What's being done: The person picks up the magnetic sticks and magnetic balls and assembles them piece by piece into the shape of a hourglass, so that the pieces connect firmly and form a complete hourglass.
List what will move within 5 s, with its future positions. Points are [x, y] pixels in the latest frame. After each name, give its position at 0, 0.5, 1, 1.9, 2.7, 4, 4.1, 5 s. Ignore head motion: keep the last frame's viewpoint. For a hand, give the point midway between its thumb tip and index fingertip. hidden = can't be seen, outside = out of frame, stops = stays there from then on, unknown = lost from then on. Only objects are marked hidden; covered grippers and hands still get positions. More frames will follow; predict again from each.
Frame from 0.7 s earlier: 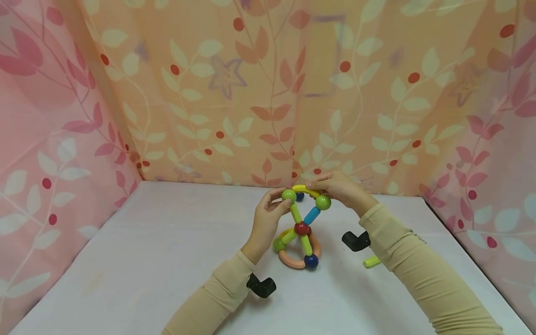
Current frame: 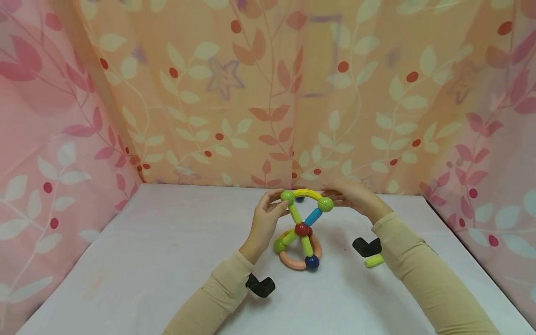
yellow curved magnetic stick: [307, 193] [307, 193] [296, 191] [287, 191] stops
light green straight magnetic stick: [374, 262] [374, 262] [374, 262] [374, 262] [347, 243] [307, 217] stops
left hand: [286, 196] [288, 195] [280, 191] stops
right hand: [319, 192] [315, 252] [311, 245] [354, 244] [344, 244] [315, 195] [309, 191] [300, 203]

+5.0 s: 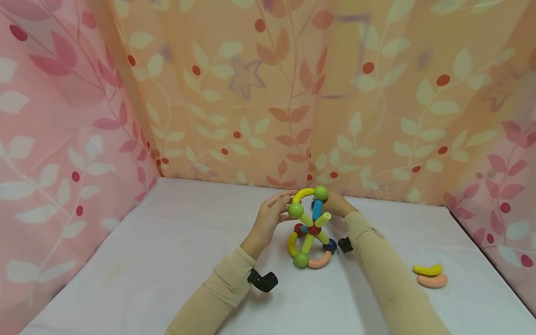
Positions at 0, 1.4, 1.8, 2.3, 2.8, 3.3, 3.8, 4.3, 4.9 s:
yellow curved magnetic stick: [428, 271] [428, 271] [428, 271] [428, 271] [424, 268] [384, 230] [356, 199] [345, 199] [338, 198]
right hand: [315, 206] [337, 210] [391, 237] [421, 259] [420, 268] [380, 227] [358, 193] [347, 193] [338, 195]

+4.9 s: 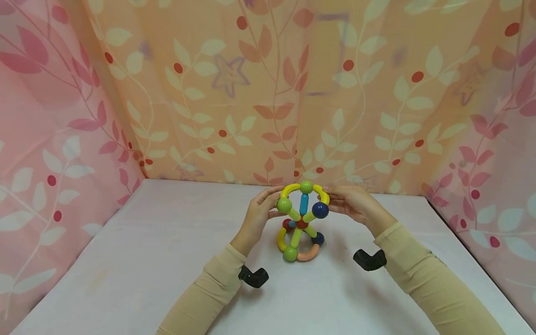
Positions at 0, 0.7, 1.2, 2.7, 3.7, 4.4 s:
yellow curved magnetic stick: [290, 188] [290, 188] [290, 188] [289, 189] [282, 206] [282, 206]
yellow curved magnetic stick: [322, 193] [322, 193] [322, 193] [321, 193] [310, 191] [310, 191]
peach curved magnetic stick: [416, 267] [416, 267] [416, 267] [379, 256] [335, 231] [325, 224]
left hand: [282, 191] [281, 191] [281, 190] [289, 227] [276, 221] [291, 194]
right hand: [323, 189] [337, 195] unknown

